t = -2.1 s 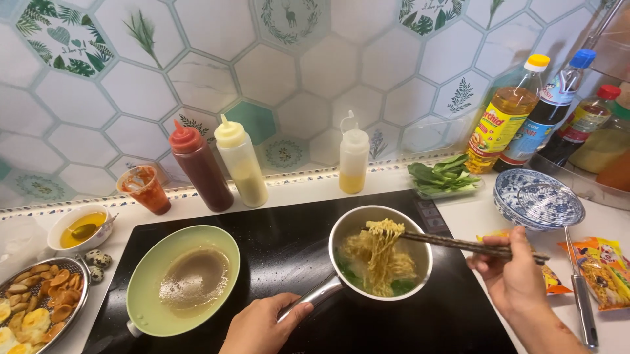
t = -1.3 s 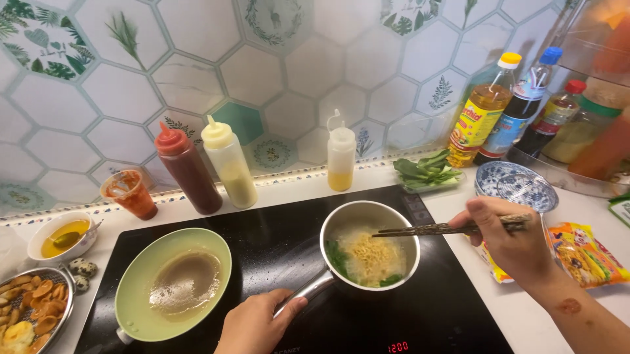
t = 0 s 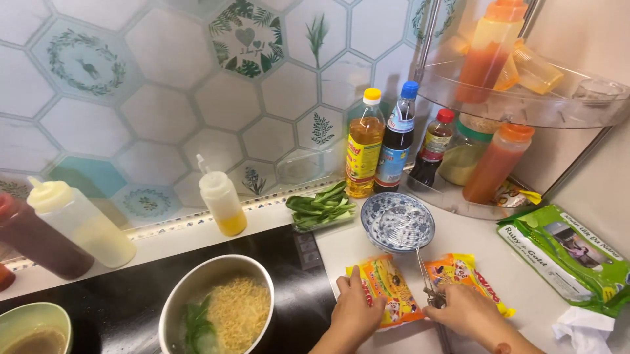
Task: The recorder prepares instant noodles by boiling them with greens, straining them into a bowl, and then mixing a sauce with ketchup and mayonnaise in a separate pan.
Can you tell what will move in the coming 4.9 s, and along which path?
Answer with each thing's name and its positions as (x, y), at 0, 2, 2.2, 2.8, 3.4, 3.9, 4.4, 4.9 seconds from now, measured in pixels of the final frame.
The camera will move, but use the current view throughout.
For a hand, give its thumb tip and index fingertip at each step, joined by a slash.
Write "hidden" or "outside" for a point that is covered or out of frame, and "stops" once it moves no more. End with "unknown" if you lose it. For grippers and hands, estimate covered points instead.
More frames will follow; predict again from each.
steel saucepan: (217, 310) hidden (335, 227) (341, 196) (355, 190) (352, 195) (348, 196) (347, 194)
pair of dark chopsticks: (433, 293) (500, 186) (515, 183) (497, 275) (460, 286) (474, 279) (485, 272) (494, 266)
wire skimmer with steel handle: (421, 265) (354, 223) (380, 204) (402, 239) (395, 232) (412, 230) (422, 217) (432, 211)
cooked noodles with greens: (231, 315) hidden (344, 242) (330, 216) (336, 199) (347, 196) (352, 182) (358, 175)
yellow-orange instant noodle packet: (387, 291) (420, 303) stops
right hand: (426, 310)/(442, 306) (413, 244)/(378, 223) (433, 222)/(391, 199) (398, 239)/(403, 251) (408, 227)/(389, 238) (426, 222)/(405, 234) (435, 212)/(413, 223) (443, 202)/(419, 215)

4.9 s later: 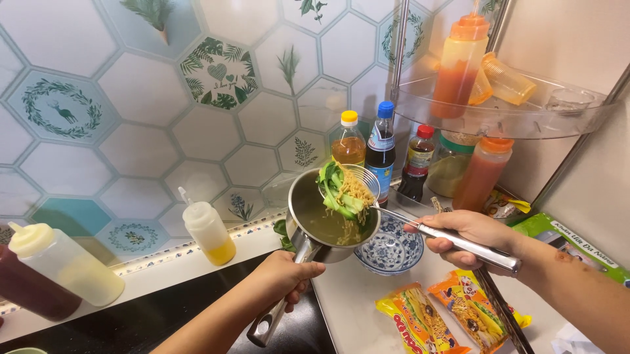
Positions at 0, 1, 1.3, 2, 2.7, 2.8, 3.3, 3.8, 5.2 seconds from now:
steel saucepan: (333, 213) (314, 216) (318, 215) (328, 223) (320, 221) (320, 222) (290, 242) (213, 314) (205, 334)
pair of dark chopsticks: (484, 280) (458, 268) (475, 260) (511, 198) (474, 280) (479, 277) (533, 278) (463, 253) (534, 316)
wire skimmer with steel handle: (418, 226) (438, 255) (446, 245) (381, 209) (392, 241) (399, 228) (437, 243) (433, 241) (438, 259)
cooked noodles with greens: (345, 193) (383, 248) stops
left hand: (321, 266)/(304, 276) (302, 269)/(285, 280) (306, 268)/(286, 280) (308, 287)/(292, 295) (309, 281)/(293, 292) (308, 282)/(293, 291) (277, 303)/(259, 314) outside (366, 258)/(365, 263)
right hand: (429, 217)/(407, 231) (452, 273)/(456, 273) (466, 265)/(462, 258) (409, 228)/(393, 205) (407, 236)/(395, 247) (418, 227)/(404, 237) (457, 269)/(450, 252) (446, 261)/(449, 262) (444, 280)/(442, 262)

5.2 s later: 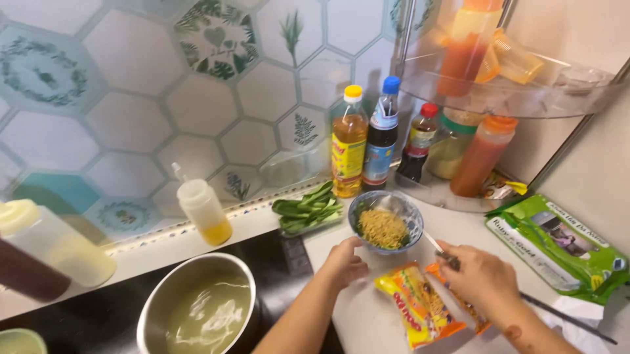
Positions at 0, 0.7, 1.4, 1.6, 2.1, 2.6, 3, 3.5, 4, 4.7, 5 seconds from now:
pair of dark chopsticks: (527, 298) (489, 315) outside outside outside (406, 287) (503, 273) (496, 286) (493, 277) (532, 309) (540, 327)
wire skimmer with steel handle: (433, 243) (373, 249) outside outside outside (272, 292) (375, 259) (421, 261) (454, 253) (458, 265) (456, 275)
blue and white patterned bowl: (385, 222) (319, 211) (145, 274) (146, 274) (141, 275) (174, 270) (305, 237) (359, 251) stops
cooked noodles with greens: (382, 227) (317, 222) hidden hidden hidden (190, 281) (314, 247) (362, 259) stops
yellow-orange instant noodle packet: (420, 305) (420, 305) (420, 305) (420, 305) (420, 305) (420, 305) (420, 305) (420, 305) (420, 305) (433, 244) (435, 246)
orange instant noodle packet: (463, 300) (463, 300) (463, 300) (463, 300) (463, 300) (463, 300) (463, 300) (463, 300) (463, 300) (496, 251) (483, 250)
left hand: (359, 242)/(358, 247) (295, 216)/(309, 223) (175, 238)/(121, 243) (185, 234)/(129, 238) (170, 234)/(116, 240) (164, 293)/(194, 281) (290, 263)/(305, 259) (340, 272)/(348, 268) (345, 272)/(343, 266) (420, 263)/(411, 267) (420, 264)/(400, 252)
right hand: (438, 264)/(436, 246) (401, 297)/(387, 245) outside/(182, 348) outside/(177, 351) outside/(189, 345) (332, 317)/(296, 265) (412, 304)/(382, 248) (446, 292)/(418, 253) (468, 279)/(453, 248) (458, 294)/(460, 259) (453, 301)/(459, 271)

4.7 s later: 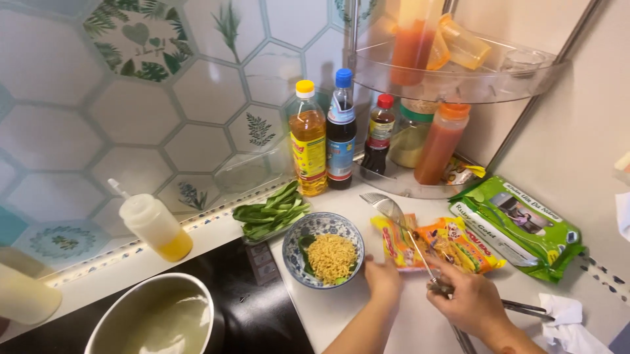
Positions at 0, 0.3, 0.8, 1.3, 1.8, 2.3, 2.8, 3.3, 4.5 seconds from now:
pair of dark chopsticks: (497, 302) (507, 316) (346, 191) (312, 199) (392, 205) (394, 231) (373, 250) (403, 244) (419, 206)
wire skimmer with steel handle: (425, 264) (425, 272) (401, 267) stops
orange instant noodle packet: (459, 248) (446, 251) stops
clear squeeze bottle of oil: (156, 227) (156, 227) (156, 227) (154, 235) (258, 225) (260, 224) (227, 206) (176, 215) (193, 220)
left hand: (393, 260)/(385, 265) (392, 262)/(373, 251) (227, 223)/(204, 210) (175, 239)/(154, 217) (277, 251)/(285, 203) (272, 240)/(291, 221) (251, 218)/(231, 181) (198, 214)/(164, 201) (305, 283)/(302, 262)
right hand: (428, 291)/(427, 256) (424, 298)/(429, 267) (341, 190)/(337, 189) (315, 174)/(304, 183) (409, 172)/(394, 197) (402, 225)/(396, 227) (376, 248)/(372, 248) (433, 220)/(409, 241) (440, 182)/(418, 201)

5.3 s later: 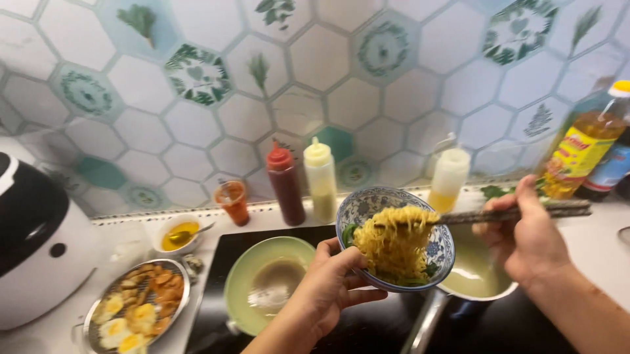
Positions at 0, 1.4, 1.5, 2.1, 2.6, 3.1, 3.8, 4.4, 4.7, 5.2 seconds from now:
pair of dark chopsticks: (492, 215) (353, 239) (355, 251) (341, 231) (321, 232) stops
blue and white patterned bowl: (396, 239) (346, 259) (345, 259) (338, 249) stops
cooked noodles with greens: (394, 244) (344, 261) (342, 261) (307, 247) stops
plastic cup of chili paste: (232, 202) (232, 202) (232, 202) (232, 202) (221, 199) (202, 196) (209, 226) (181, 234) (193, 238) (222, 188)
small white plastic spoon: hidden (212, 190) (212, 190) (212, 190) (233, 196) (210, 191) (260, 224) (247, 273) (270, 231) (237, 182)
left hand: (361, 255)/(351, 240) (345, 289)/(330, 269) (346, 287)/(331, 270) (196, 215)/(188, 194) (237, 211)/(228, 189) (234, 218)/(222, 181) (234, 240)/(215, 209) (207, 252)/(187, 218) (218, 258)/(201, 219) (244, 193)/(218, 181)
right hand: (532, 179)/(509, 206) (356, 256)/(357, 246) (362, 266)/(358, 255) (347, 254)/(337, 242) (222, 210)/(231, 198) (222, 194)/(219, 185) (296, 220)/(296, 221) (271, 275)/(271, 266) (307, 226)/(306, 222) (305, 185)/(289, 200)

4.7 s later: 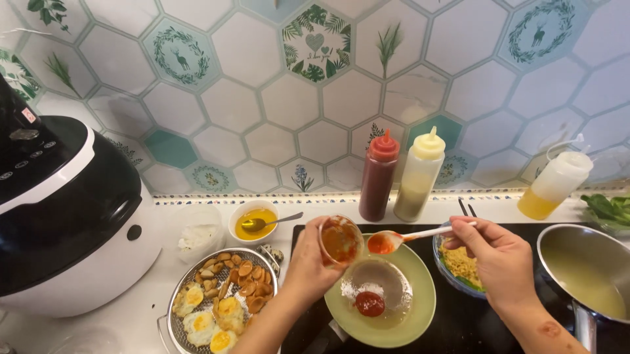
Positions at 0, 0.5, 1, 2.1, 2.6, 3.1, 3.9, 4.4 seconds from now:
plastic cup of chili paste: (340, 242) (325, 181) (317, 185) (320, 191) stops
small white plastic spoon: (415, 235) (337, 174) (329, 180) stops
red ketchup squeeze bottle: (379, 177) (379, 177) (376, 178) (391, 214) (392, 212) (392, 215) (403, 213) (419, 212)
left hand: (349, 262)/(326, 218) (341, 187)/(310, 173) (336, 197)/(295, 178) (402, 267)/(390, 238) (402, 272)/(391, 237) (402, 273)/(394, 239) (409, 271)/(404, 233) (416, 270)/(412, 236)
right hand: (455, 230)/(447, 225) (410, 179)/(383, 195) (392, 174)/(370, 184) (380, 250)/(377, 219) (381, 248)/(380, 216) (380, 246)/(380, 214) (389, 240)/(389, 210) (402, 237)/(403, 211)

